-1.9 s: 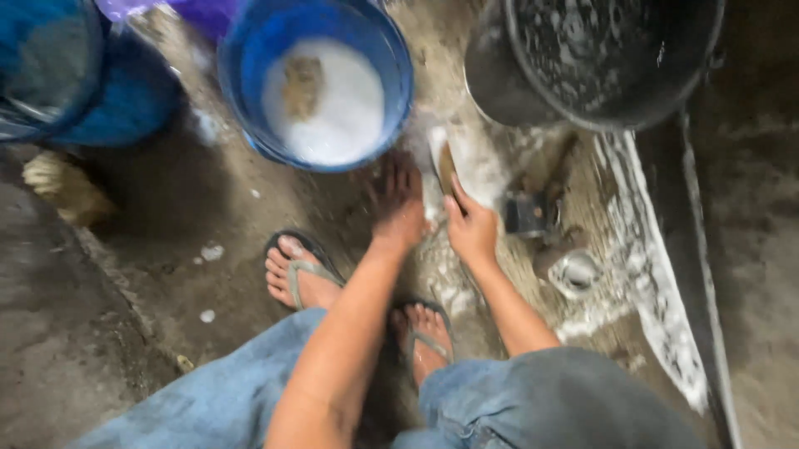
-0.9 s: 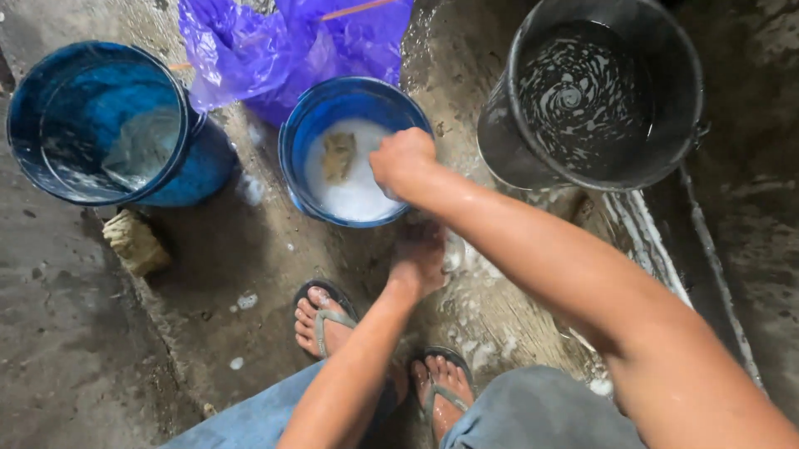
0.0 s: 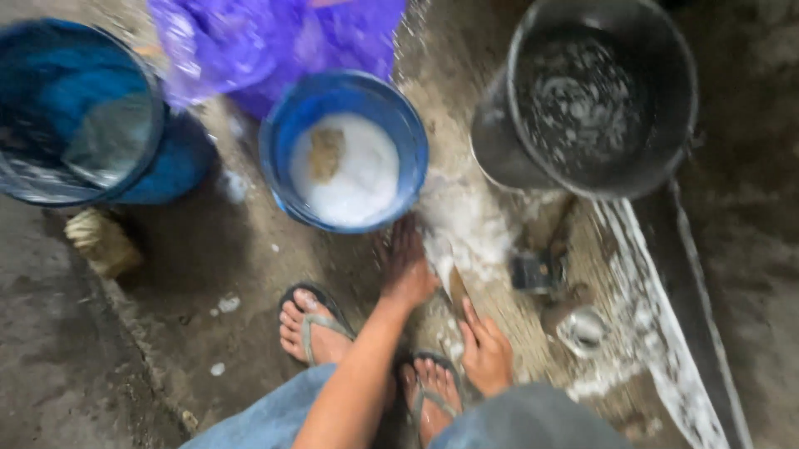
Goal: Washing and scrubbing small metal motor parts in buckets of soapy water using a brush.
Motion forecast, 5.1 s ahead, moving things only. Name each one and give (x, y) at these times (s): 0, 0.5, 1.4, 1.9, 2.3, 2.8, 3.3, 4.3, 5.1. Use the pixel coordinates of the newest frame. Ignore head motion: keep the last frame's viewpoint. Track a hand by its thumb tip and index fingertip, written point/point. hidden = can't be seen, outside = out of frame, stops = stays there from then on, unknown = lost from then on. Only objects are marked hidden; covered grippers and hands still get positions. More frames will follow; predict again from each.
wooden scrub brush: (459, 294) (426, 242) (455, 282) (447, 236) (455, 262) (458, 262) (452, 244) (448, 230) (467, 293)
left hand: (433, 278)/(416, 226) (442, 299)/(426, 257) (431, 280)/(410, 235) (436, 271)/(408, 222) (434, 278)/(409, 224) (438, 278)/(417, 229) (435, 278)/(411, 223) (435, 278)/(413, 224) (439, 278)/(418, 227)
right hand: (464, 325)/(465, 302) (436, 257)/(436, 235) (456, 316)/(462, 316) (448, 259)/(452, 237) (453, 282)/(457, 267) (457, 283)/(458, 271) (455, 266)/(457, 251) (448, 252)/(452, 234) (461, 317)/(466, 307)

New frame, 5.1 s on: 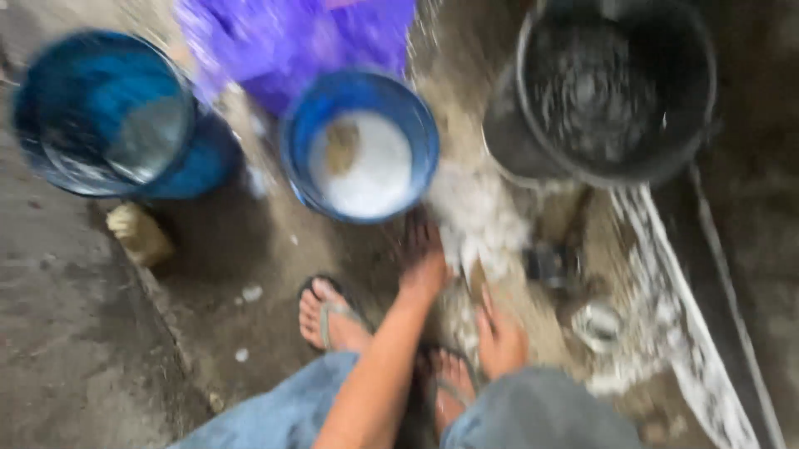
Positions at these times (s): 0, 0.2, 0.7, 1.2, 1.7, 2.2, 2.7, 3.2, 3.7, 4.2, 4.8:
wooden scrub brush: (478, 284) (459, 225) (475, 276) (470, 249) (469, 237) (474, 277) (463, 217) (479, 280) (470, 229) (468, 135) (398, 164)
round silver motor end cap: (451, 252) (446, 247) (448, 249) (451, 247) (451, 241) (451, 245) (450, 239) (452, 246) (454, 240) (448, 250) (427, 229)
left hand: (451, 270)/(430, 220) (448, 279)/(426, 218) (447, 277)/(429, 224) (447, 268)/(429, 220) (452, 272)/(434, 217) (454, 276)/(432, 216) (449, 273)/(431, 214) (450, 271)/(434, 219) (454, 271)/(435, 216) (440, 285)/(434, 212) (453, 234)/(452, 244)
right hand: (471, 309)/(477, 299) (457, 248)/(463, 232) (474, 301)/(474, 302) (471, 271)/(474, 263) (471, 260)/(474, 242) (475, 304)/(481, 284) (462, 239)/(467, 219) (483, 310)/(484, 292) (470, 246)/(473, 223) (476, 181)/(469, 133) (423, 187)/(425, 174)

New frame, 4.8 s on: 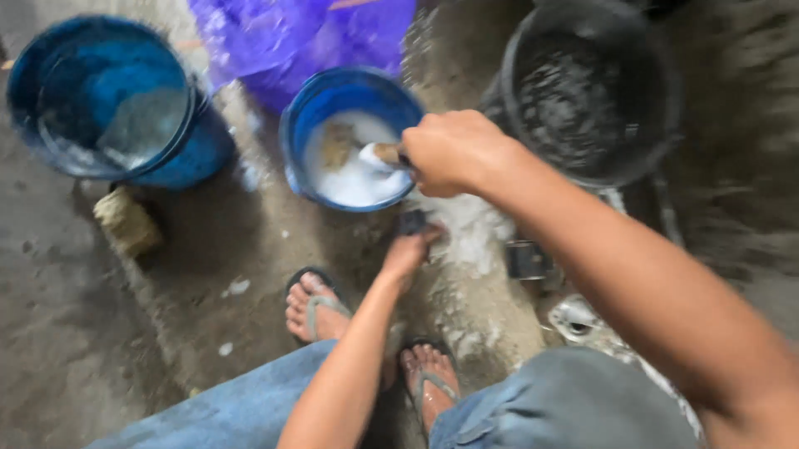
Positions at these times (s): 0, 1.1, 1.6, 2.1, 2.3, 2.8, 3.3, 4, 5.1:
wooden scrub brush: (397, 156) (485, 280) (453, 313) (448, 275) (474, 269) (448, 300) (443, 290) (448, 312) (469, 270)
round silver motor end cap: (418, 226) (460, 278) (434, 260) (434, 261) (452, 272) (429, 265) (425, 261) (423, 259) (440, 258)
left hand: (443, 230)/(442, 241) (451, 241)/(454, 257) (419, 233)/(430, 242) (426, 229)/(439, 234) (442, 235)/(460, 244) (423, 232)/(437, 239) (419, 230)/(428, 236) (418, 226)/(430, 231) (442, 217)/(447, 230)
right hand: (420, 177)/(421, 166) (492, 314)/(484, 319) (456, 361)/(455, 330) (458, 309)/(452, 313) (473, 300)/(472, 302) (455, 334)/(455, 351) (452, 321)/(445, 334) (449, 358)/(452, 339) (465, 307)/(470, 274)

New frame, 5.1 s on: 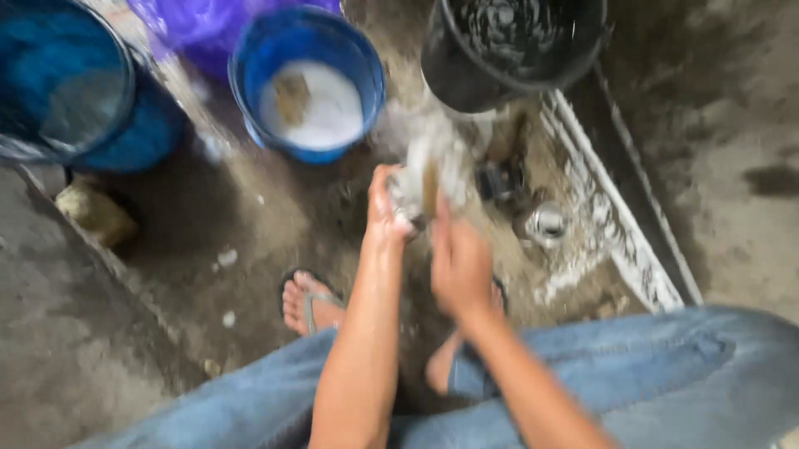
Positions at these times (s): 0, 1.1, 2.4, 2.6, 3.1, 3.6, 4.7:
wooden scrub brush: (432, 193) (443, 184) (432, 207) (429, 223) (440, 207) (440, 206) (424, 200)
round silver motor end cap: (407, 200) (421, 199) (413, 200) (405, 198) (421, 206) (420, 213) (376, 206)
left hand: (401, 159)/(409, 171) (418, 184)/(409, 203) (407, 175)/(407, 203) (386, 179)/(387, 166) (408, 183)/(412, 204) (411, 190)/(409, 218) (355, 172)/(376, 177)
right hand: (435, 228)/(434, 197) (450, 207)/(448, 184) (436, 234)/(436, 212) (435, 252)/(433, 222) (444, 218)/(439, 207) (440, 215)/(439, 197) (434, 218)/(430, 198)

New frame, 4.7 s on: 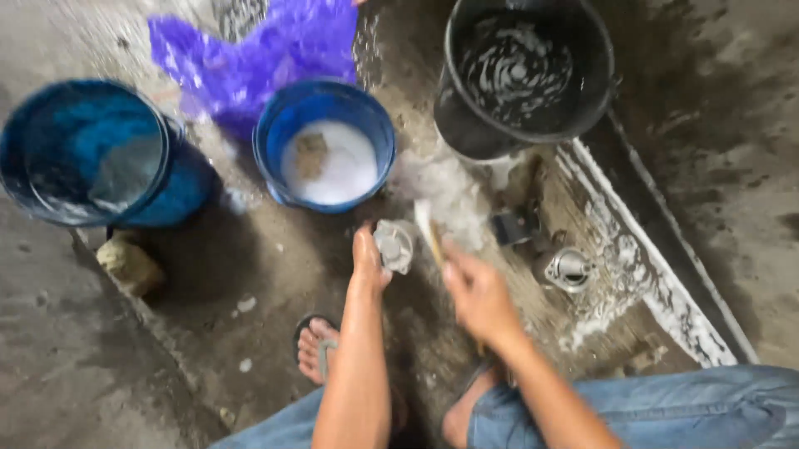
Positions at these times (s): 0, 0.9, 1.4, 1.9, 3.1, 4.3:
wooden scrub brush: (437, 247) (420, 188) (441, 290) (451, 240) (441, 231) (450, 236)
round silver motor end cap: (393, 246) (397, 245) (423, 252) (435, 251) (429, 248) (430, 255)
left hand: (373, 213)/(393, 217) (383, 215)/(407, 217) (412, 223)/(425, 222) (424, 219)/(432, 220) (417, 216)/(431, 221) (441, 248)/(435, 241)
right hand: (447, 267)/(444, 245) (447, 222)/(430, 182) (455, 332)/(451, 294) (455, 272)/(455, 238) (448, 266)/(448, 230) (463, 258)/(458, 240)

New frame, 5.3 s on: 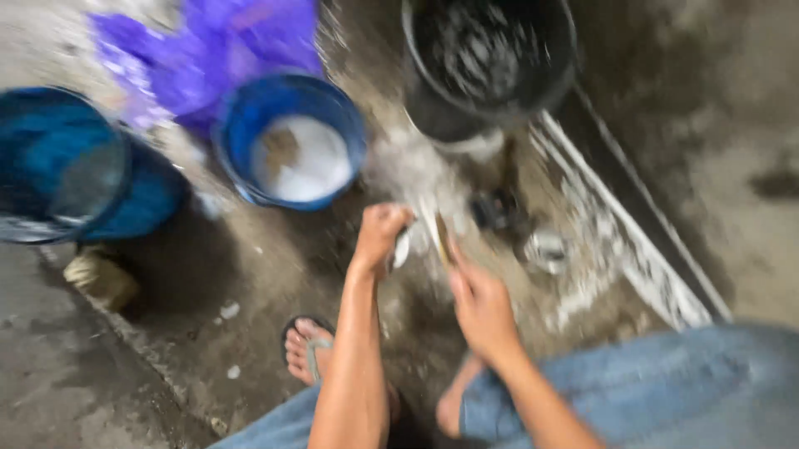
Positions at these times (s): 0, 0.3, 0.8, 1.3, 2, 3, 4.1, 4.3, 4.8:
wooden scrub brush: (443, 243) (437, 237) (442, 205) (433, 259) (439, 204) (425, 269) (450, 195) (456, 194) (363, 157)
round silver motor end cap: (402, 243) (403, 231) (416, 236) (402, 222) (414, 227) (400, 219) (432, 247) (425, 235) (399, 230)
left hand: (409, 215)/(411, 220) (400, 201)/(405, 214) (407, 203)/(402, 222) (377, 193)/(392, 190) (399, 194)/(413, 199) (400, 203)/(380, 176) (418, 207)/(429, 206) (400, 181)/(407, 187) (379, 209)/(396, 212)
right hand: (454, 273)/(447, 248) (449, 266)/(444, 248) (445, 236)/(448, 206) (435, 295)/(443, 264) (441, 236)/(445, 210) (436, 302)/(437, 269) (439, 229)/(453, 183) (441, 229)/(460, 188) (382, 190)/(371, 145)

